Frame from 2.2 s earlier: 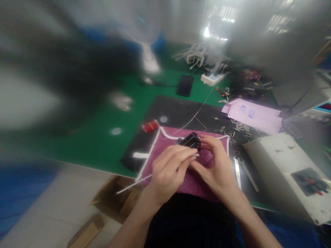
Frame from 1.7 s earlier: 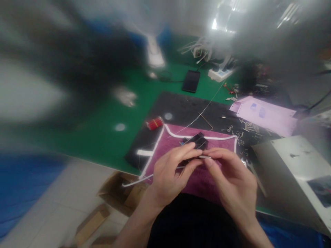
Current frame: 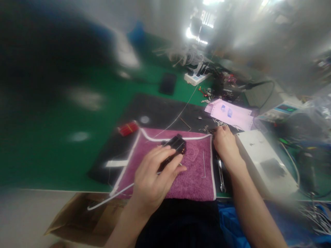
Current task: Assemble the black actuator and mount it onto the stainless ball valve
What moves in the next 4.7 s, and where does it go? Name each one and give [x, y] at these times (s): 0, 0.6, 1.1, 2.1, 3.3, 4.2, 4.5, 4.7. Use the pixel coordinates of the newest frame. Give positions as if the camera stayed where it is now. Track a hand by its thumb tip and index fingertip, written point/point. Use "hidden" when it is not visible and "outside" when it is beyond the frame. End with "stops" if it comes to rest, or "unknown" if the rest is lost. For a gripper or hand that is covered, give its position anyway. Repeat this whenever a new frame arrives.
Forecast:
silver screw: [180, 165] [181, 167] [179, 164] [178, 163] [179, 164] [175, 154] stops
silver screw: hidden [209, 149] [187, 150] [186, 152] [187, 152] [185, 145] stops
left hand: [178, 165]/[182, 157] [176, 165]/[181, 159] [176, 167]/[176, 158] [173, 167]/[174, 159] [173, 167]/[177, 160] [166, 157]/[172, 150] [166, 165]/[173, 149] [174, 169]/[173, 148]
right hand: [216, 133]/[216, 131] [209, 151]/[205, 149] [192, 156]/[190, 152] [198, 143]/[200, 150] [224, 127]/[223, 126] [177, 165]/[177, 164] [173, 162]/[181, 174] [180, 162]/[188, 171]

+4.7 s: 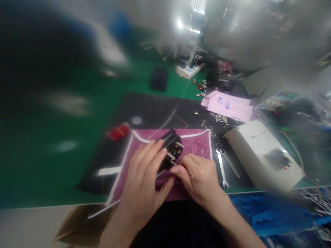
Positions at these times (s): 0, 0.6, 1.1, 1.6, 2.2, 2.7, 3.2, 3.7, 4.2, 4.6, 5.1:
long dark hex key: [182, 120] [182, 120] [182, 120] [182, 120] [182, 120] [180, 118] [179, 117] [182, 126] [187, 142] [195, 165] [193, 166]
silver screw: hidden hidden hidden [202, 144] [180, 150] [183, 152] [182, 153] [182, 154] [182, 152] stops
left hand: [172, 171]/[167, 150] [169, 162]/[173, 159] [171, 163]/[175, 159] [170, 162]/[176, 157] [171, 162]/[177, 156] [169, 162]/[176, 157] [168, 165]/[176, 158] [168, 166]/[175, 159] [166, 165]/[175, 159] [166, 165]/[175, 158] [167, 163]/[175, 157]
right hand: [176, 164]/[187, 171] [214, 117]/[213, 116] [213, 113]/[214, 113] [202, 148]/[201, 145] [186, 156]/[182, 151] [191, 141]/[195, 150] [184, 120]/[188, 120] [215, 151]/[212, 138] unknown

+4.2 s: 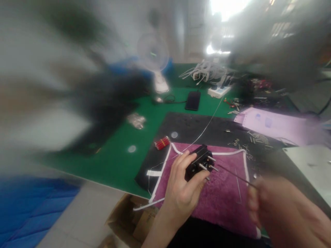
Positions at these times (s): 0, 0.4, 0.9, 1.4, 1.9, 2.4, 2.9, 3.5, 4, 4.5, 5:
black actuator: [199, 161] [198, 160] [199, 160] [199, 160] [199, 160] [198, 159] [199, 159] [199, 159] [198, 159] [197, 159] [195, 156]
long dark hex key: [219, 157] [229, 182] [226, 182] [225, 180] [220, 178] [221, 176] [222, 176] [222, 178] [219, 175] [211, 176] [212, 184]
silver screw: [203, 167] [202, 167] [201, 165] [202, 164] [202, 164] [201, 163] [201, 162] [201, 164] [200, 162] [198, 163] [191, 156]
silver screw: [212, 158] [211, 159] [210, 157] [211, 156] [210, 156] [210, 155] [210, 155] [210, 156] [209, 155] [207, 155] [201, 149]
silver screw: [207, 178] [207, 178] [206, 177] [206, 176] [207, 176] [206, 175] [207, 175] [206, 176] [205, 175] [204, 175] [199, 169]
silver screw: [214, 168] [214, 168] [213, 167] [214, 166] [213, 167] [213, 166] [213, 165] [214, 167] [213, 165] [211, 165] [207, 159]
left hand: [199, 178]/[208, 173] [198, 177]/[208, 173] [199, 176]/[207, 171] [200, 175]/[208, 171] [199, 175]/[207, 170] [199, 174]/[207, 170] [199, 175]/[206, 170] [199, 175]/[207, 171] [198, 174]/[206, 169] [199, 173]/[205, 170] [195, 170]/[200, 165]

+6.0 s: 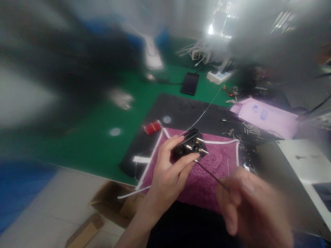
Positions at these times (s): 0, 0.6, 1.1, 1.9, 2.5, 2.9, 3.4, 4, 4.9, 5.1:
long dark hex key: [214, 177] [214, 176] [214, 174] [212, 174] [212, 175] [213, 180] [220, 174] [228, 167] [227, 164] [227, 161]
left hand: [190, 160]/[198, 155] [188, 160]/[195, 158] [189, 160]/[196, 157] [189, 159]/[196, 158] [189, 161]/[194, 159] [189, 163]/[196, 161] [189, 163]/[196, 161] [188, 161]/[195, 160] [186, 159]/[192, 158] [185, 159]/[191, 157]
right hand: [239, 184]/[235, 205] [237, 195]/[229, 198] [230, 197]/[230, 199] [230, 196]/[224, 196] [226, 194]/[231, 201] [237, 180]/[232, 211] unknown

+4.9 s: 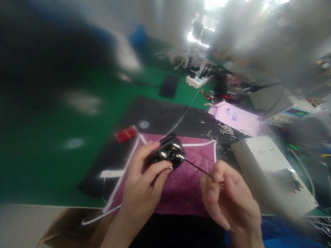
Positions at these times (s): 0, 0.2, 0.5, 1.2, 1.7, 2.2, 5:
long dark hex key: [201, 169] [200, 167] [196, 169] [194, 171] [194, 173] [195, 173] hidden
silver screw: [162, 154] [162, 153] [160, 152] [159, 153] [164, 155] [163, 155] [167, 161]
right hand: [223, 176]/[218, 183] [215, 185]/[215, 180] [215, 189]/[205, 180] [208, 201]/[208, 189] [217, 188]/[205, 187] [216, 191]/[206, 187] unknown

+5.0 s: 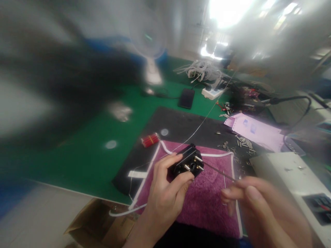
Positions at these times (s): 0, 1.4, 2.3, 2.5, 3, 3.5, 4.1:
long dark hex key: hidden [219, 171] [222, 172] [223, 180] [220, 175] [224, 171] [221, 174]

